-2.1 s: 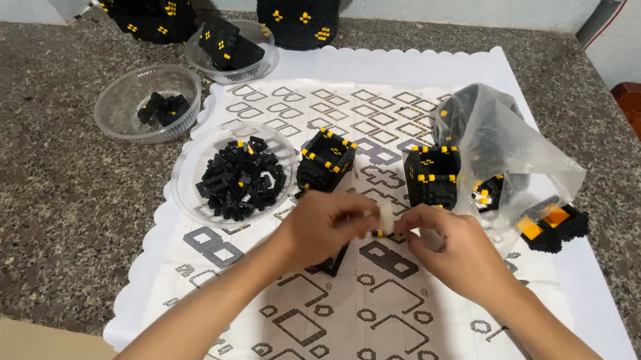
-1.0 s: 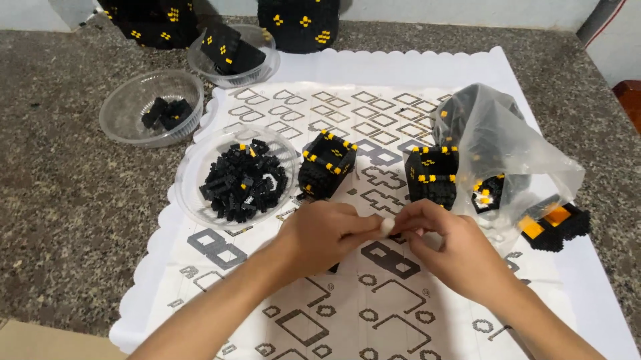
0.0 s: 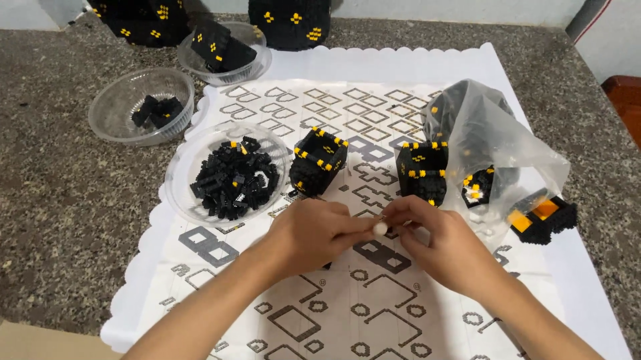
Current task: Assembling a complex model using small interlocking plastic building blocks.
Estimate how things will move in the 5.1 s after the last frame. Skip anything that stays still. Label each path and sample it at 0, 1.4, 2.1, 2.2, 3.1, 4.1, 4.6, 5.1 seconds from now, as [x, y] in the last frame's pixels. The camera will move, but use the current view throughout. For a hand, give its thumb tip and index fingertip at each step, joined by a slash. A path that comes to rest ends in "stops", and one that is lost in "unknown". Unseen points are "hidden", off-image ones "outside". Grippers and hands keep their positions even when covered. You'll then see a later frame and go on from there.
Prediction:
small white plastic block tool: [380, 229] [379, 227] [358, 198] stops
small black and yellow block strip: [389, 234] [386, 232] [376, 230] stops
left hand: [371, 232]/[376, 225] [374, 229]/[375, 230] [331, 202]/[355, 175] [333, 203]/[354, 183] [340, 208]/[353, 206] [341, 212]/[356, 207] [350, 231]/[362, 212] [352, 227]/[359, 210]
right hand: [404, 234]/[386, 215] [405, 233]/[383, 219] [482, 186]/[463, 185] [501, 178]/[480, 181] [497, 174]/[486, 159] [491, 195]/[487, 173] [481, 185]/[497, 189] [483, 186]/[487, 183]

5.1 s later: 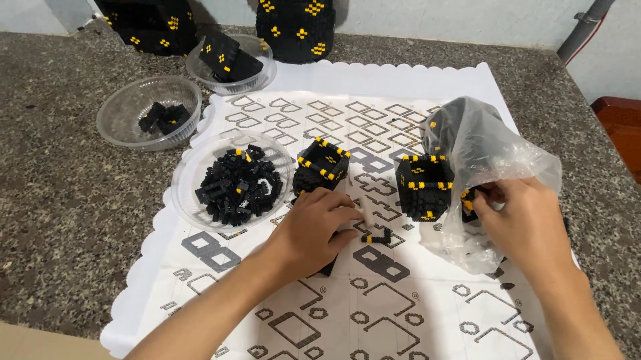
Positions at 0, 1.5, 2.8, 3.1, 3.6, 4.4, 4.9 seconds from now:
small black and yellow block strip: [377, 238] [377, 238] [378, 223] stops
left hand: [354, 234]/[361, 219] [374, 231]/[375, 220] [364, 219]/[367, 214] [363, 220]/[368, 216] [365, 222]/[369, 216] [365, 222]/[368, 218] [365, 224]/[367, 223]
right hand: [480, 198]/[483, 195] [394, 233]/[391, 205] [397, 237]/[392, 220] [398, 235]/[394, 220] [397, 235]/[393, 220] [396, 236]/[392, 223] [396, 239]/[390, 224]

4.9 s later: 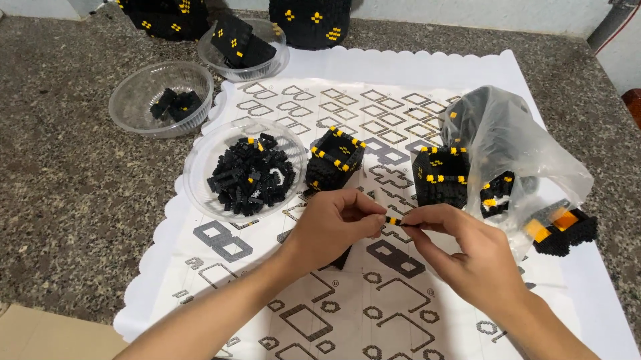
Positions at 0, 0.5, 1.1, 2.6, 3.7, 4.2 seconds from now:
small white plastic block tool: hidden [383, 211] [387, 216] [400, 226] [397, 222] [407, 224]
small black and yellow block strip: [394, 221] [390, 230] [390, 233] [399, 236] [396, 234] [405, 237]
left hand: [383, 219]/[384, 218] [377, 209]/[377, 205] [372, 212]/[374, 217] [390, 228]/[396, 225] [393, 223]/[390, 227] [393, 226]/[399, 222]
right hand: [415, 236]/[408, 220] [412, 244]/[407, 238] [411, 236]/[402, 231] [420, 239]/[406, 242] stops

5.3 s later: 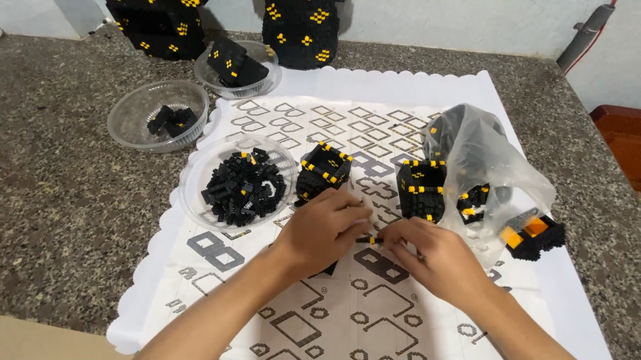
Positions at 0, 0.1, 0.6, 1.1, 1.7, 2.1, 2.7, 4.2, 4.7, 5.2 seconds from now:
small black and yellow block strip: [373, 240] [381, 234] [385, 227] [383, 231] [384, 233] [385, 233] [384, 232] [391, 236] [399, 245] [389, 242]
left hand: [368, 223]/[372, 220] [378, 239]/[375, 220] [370, 227]/[372, 222] [367, 229]/[371, 225] [368, 229]/[371, 225] [367, 230]/[374, 227] [367, 230]/[373, 227] [386, 242]/[389, 244] [363, 208]/[360, 216] [375, 225]/[353, 223]
right hand: [392, 243]/[387, 246] [400, 240]/[393, 245] [440, 219]/[422, 223] [492, 179]/[499, 167] [500, 209]/[500, 196] [498, 210]/[506, 215] [496, 201]/[493, 211] [391, 247]/[377, 224] [389, 251]/[376, 229] [394, 246]/[386, 237]

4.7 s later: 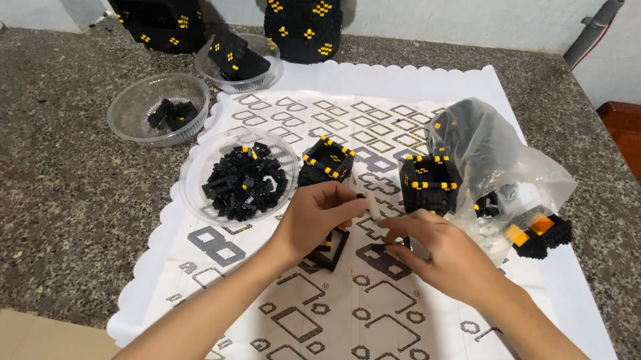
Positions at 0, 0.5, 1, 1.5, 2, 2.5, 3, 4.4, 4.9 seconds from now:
small black and yellow block strip: [401, 241] [391, 237] [398, 234] [401, 223] [403, 215] [401, 217] [400, 217] [398, 221] [388, 237]
left hand: [365, 203]/[361, 211] [376, 220]/[354, 218] [380, 231]/[384, 228] [378, 222]/[384, 213] [370, 211]/[379, 200] [374, 217]/[381, 203] [375, 216]/[381, 204] [375, 218]/[381, 211] [365, 214]/[366, 201]
right hand: [391, 247]/[378, 224] [396, 241]/[388, 233] [396, 241]/[389, 225] [390, 234]/[390, 210] [399, 216]/[390, 206] [397, 218]/[392, 215] [395, 220]/[390, 215] [390, 227]/[388, 206] [392, 242]/[391, 229]

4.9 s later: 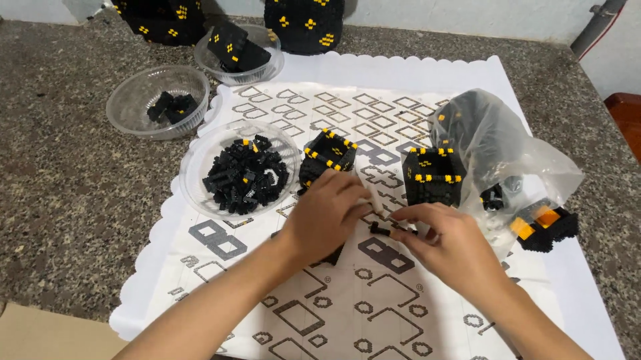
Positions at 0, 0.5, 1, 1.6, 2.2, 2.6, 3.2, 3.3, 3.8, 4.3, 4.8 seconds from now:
small white plastic block tool: [376, 200] [375, 200] [381, 219] [388, 217] [396, 218] [392, 217] [390, 218] [390, 228] [399, 219] [376, 222] [385, 215]
left hand: [368, 207]/[368, 194] [366, 198]/[373, 193] [369, 223]/[368, 228] [381, 223]/[381, 222] [391, 224]/[388, 232] [383, 223]/[382, 230] [382, 224]/[379, 230] [384, 232]/[380, 237] [389, 227]/[389, 223] [369, 225]/[369, 223] [378, 225]/[378, 216]
right hand: [394, 235]/[394, 222] [401, 234]/[391, 225] [405, 234]/[393, 223] [408, 238]/[392, 221] [409, 240]/[397, 213] [412, 240]/[396, 212] [417, 239]/[397, 213] [416, 240]/[394, 211] [409, 238]/[395, 207] [410, 240]/[395, 197] [411, 240]/[397, 200]

